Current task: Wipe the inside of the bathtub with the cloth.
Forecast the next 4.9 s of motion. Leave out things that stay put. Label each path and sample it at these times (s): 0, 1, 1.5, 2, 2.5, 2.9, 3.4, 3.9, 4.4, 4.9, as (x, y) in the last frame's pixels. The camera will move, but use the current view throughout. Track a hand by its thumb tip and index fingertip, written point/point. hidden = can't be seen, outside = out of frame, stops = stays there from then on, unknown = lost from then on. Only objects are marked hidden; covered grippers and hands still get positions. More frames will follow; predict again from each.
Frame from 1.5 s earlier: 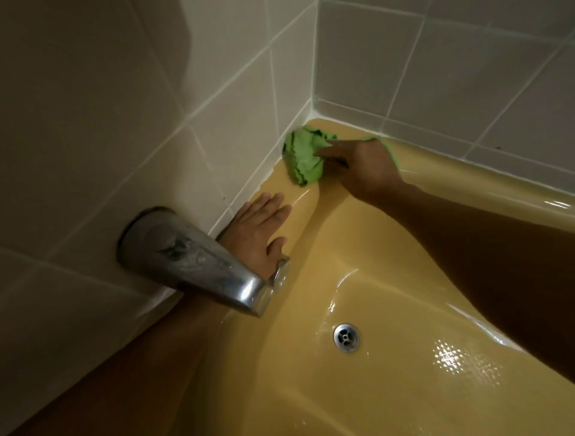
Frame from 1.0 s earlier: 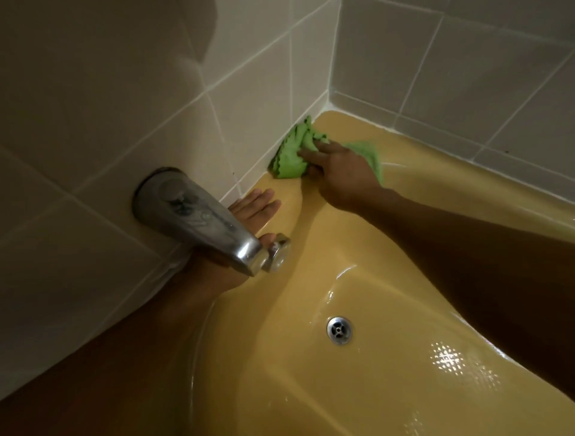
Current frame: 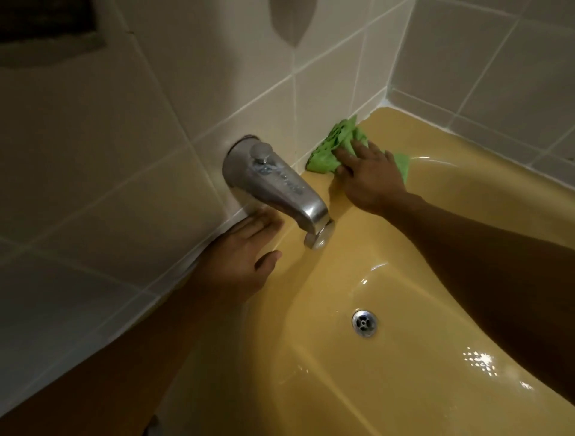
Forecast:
green cleaning cloth: (340, 149) (329, 156) (336, 150) (323, 160) (314, 169) (315, 171) (334, 181) (331, 223) (248, 228) (213, 262)
left hand: (277, 249)/(277, 217) (263, 261)/(268, 229) (299, 169)/(294, 168) (295, 171)/(291, 172) (296, 171)/(294, 173) (292, 171)/(293, 171) (268, 197)/(278, 160) (185, 349)/(194, 303) (182, 369)/(185, 320) (180, 375)/(131, 327)
right hand: (341, 166)/(337, 147) (337, 171)/(329, 153) (339, 163)/(334, 146) (328, 173)/(322, 156) (316, 203)/(305, 178) (327, 206)/(311, 176) (348, 202)/(337, 182) (342, 235)/(340, 207) (255, 249)/(255, 218) (219, 285)/(217, 250)

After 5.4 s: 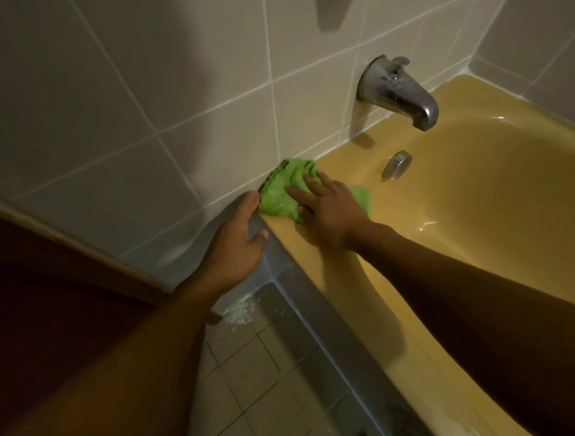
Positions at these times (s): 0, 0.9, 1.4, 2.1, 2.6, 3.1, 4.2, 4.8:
green cleaning cloth: (293, 191) (303, 195) (302, 210) (317, 241) (358, 281) (456, 397) outside hidden
left hand: (264, 232)/(258, 193) (280, 189)/(282, 183) (276, 214)/(284, 184) (269, 212)/(290, 198) (323, 222)/(332, 195) (408, 293)/(397, 291) outside outside
right hand: (299, 205)/(290, 184) (294, 216)/(294, 187) (305, 230)/(303, 198) (324, 278)/(320, 242) (340, 305)/(353, 267) (423, 391)/(440, 356) outside outside

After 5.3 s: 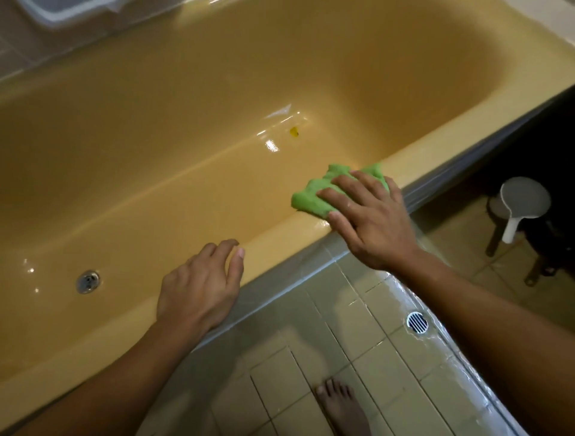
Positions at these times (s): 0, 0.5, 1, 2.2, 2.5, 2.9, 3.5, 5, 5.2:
green cleaning cloth: (337, 189) (356, 183) (406, 153) (498, 101) (526, 85) (536, 71) (552, 56) (571, 49) outside
left hand: (239, 251)/(237, 241) (307, 233)/(309, 195) (390, 198)/(373, 155) (430, 179)/(417, 133) (432, 179)/(419, 134) (451, 167)/(435, 124) (497, 136)/(490, 88) (543, 106)/(527, 76) (539, 100)/(539, 77)
right hand: (333, 211)/(325, 193) (364, 216)/(348, 189) (418, 152)/(404, 142) (467, 127)/(453, 108) (488, 113)/(471, 98) (518, 93)/(496, 81) (539, 77)/(515, 63) (564, 70)/outside outside

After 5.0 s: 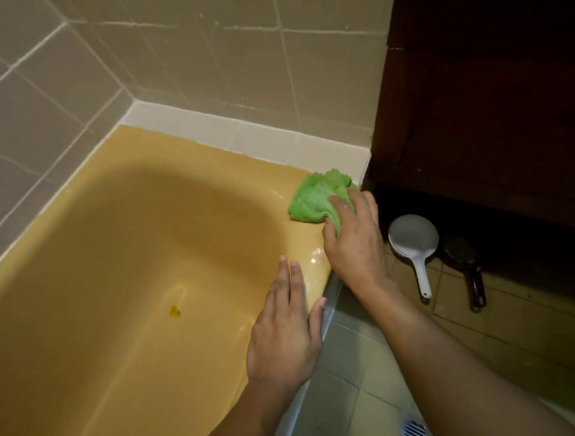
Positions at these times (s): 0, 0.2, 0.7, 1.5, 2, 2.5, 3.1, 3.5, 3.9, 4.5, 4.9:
green cleaning cloth: (322, 198) (363, 224) (411, 330) (333, 303) (356, 250) (354, 255) (354, 236) (339, 295) (355, 249) (340, 307) (348, 256)
left hand: (325, 301)/(297, 259) (316, 298)/(307, 257) (324, 273)/(325, 237) (326, 289)/(331, 253) (332, 293)/(340, 260) (319, 277)/(330, 250) (319, 270)/(328, 244) (329, 263)/(335, 236) (335, 269)/(342, 244) (329, 280)/(336, 255) (302, 333)/(320, 312)
right hand: (329, 221)/(335, 198) (371, 236)/(374, 217) (426, 326)/(432, 305) (335, 301)/(341, 277) (347, 263)/(359, 234) (344, 270)/(355, 238) (349, 252)/(349, 226) (337, 306)/(333, 292) (346, 262)/(355, 235) (331, 318)/(337, 298) (338, 267)/(343, 247)

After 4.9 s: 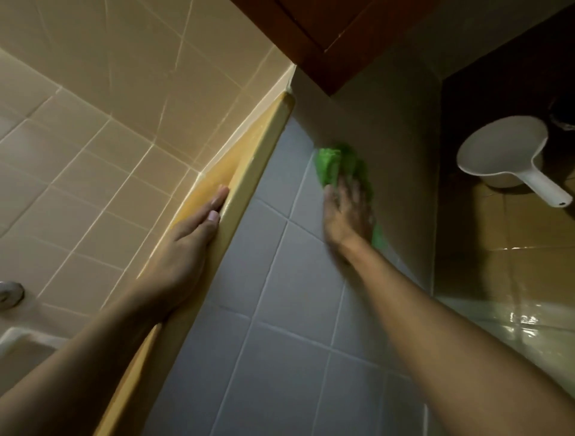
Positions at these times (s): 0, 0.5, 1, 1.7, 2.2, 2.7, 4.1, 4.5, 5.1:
green cleaning cloth: (344, 177) (277, 188) (388, 269) (338, 197) (417, 316) (264, 251) (268, 272) (349, 383) (332, 258)
left hand: (214, 210)/(228, 184) (201, 241)/(219, 214) (208, 231)/(221, 202) (212, 221)/(222, 198) (198, 250)/(214, 224) (194, 263)/(208, 232) (171, 305)/(183, 276) (166, 312)/(179, 281) (164, 316)/(177, 291)
right hand: (330, 190)/(341, 174) (257, 213)/(267, 173) (372, 278)/(385, 268) (324, 214)/(336, 193) (404, 307)/(412, 308) (239, 285)/(250, 237) (258, 307)/(257, 261) (340, 408)/(343, 364) (318, 278)/(333, 252)

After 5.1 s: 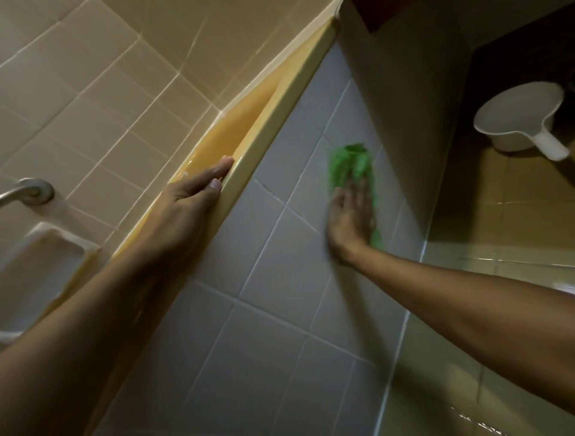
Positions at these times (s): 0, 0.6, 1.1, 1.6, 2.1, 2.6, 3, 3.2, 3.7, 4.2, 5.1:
green cleaning cloth: (352, 177) (373, 274) (325, 253) (345, 206) (357, 224) (343, 280) (307, 342) (295, 341) (298, 289) (287, 281) (323, 248)
left hand: (220, 179)/(234, 158) (211, 199)/(221, 170) (222, 195)/(224, 166) (343, 245)/(311, 241) (346, 241)/(349, 240) (320, 305)/(322, 298) (303, 372)/(309, 382) (284, 387)/(281, 390) (270, 319)/(302, 329) (260, 309)/(294, 329) (326, 196)/(305, 248)
right hand: (338, 190)/(353, 174) (362, 273)/(376, 262) (313, 231)/(317, 195) (325, 176)/(325, 166) (334, 185)/(334, 176) (303, 233)/(301, 228) (262, 307)/(251, 306) (253, 315)/(239, 305) (258, 278)/(250, 273) (221, 210)/(217, 216) (189, 219)/(182, 230)

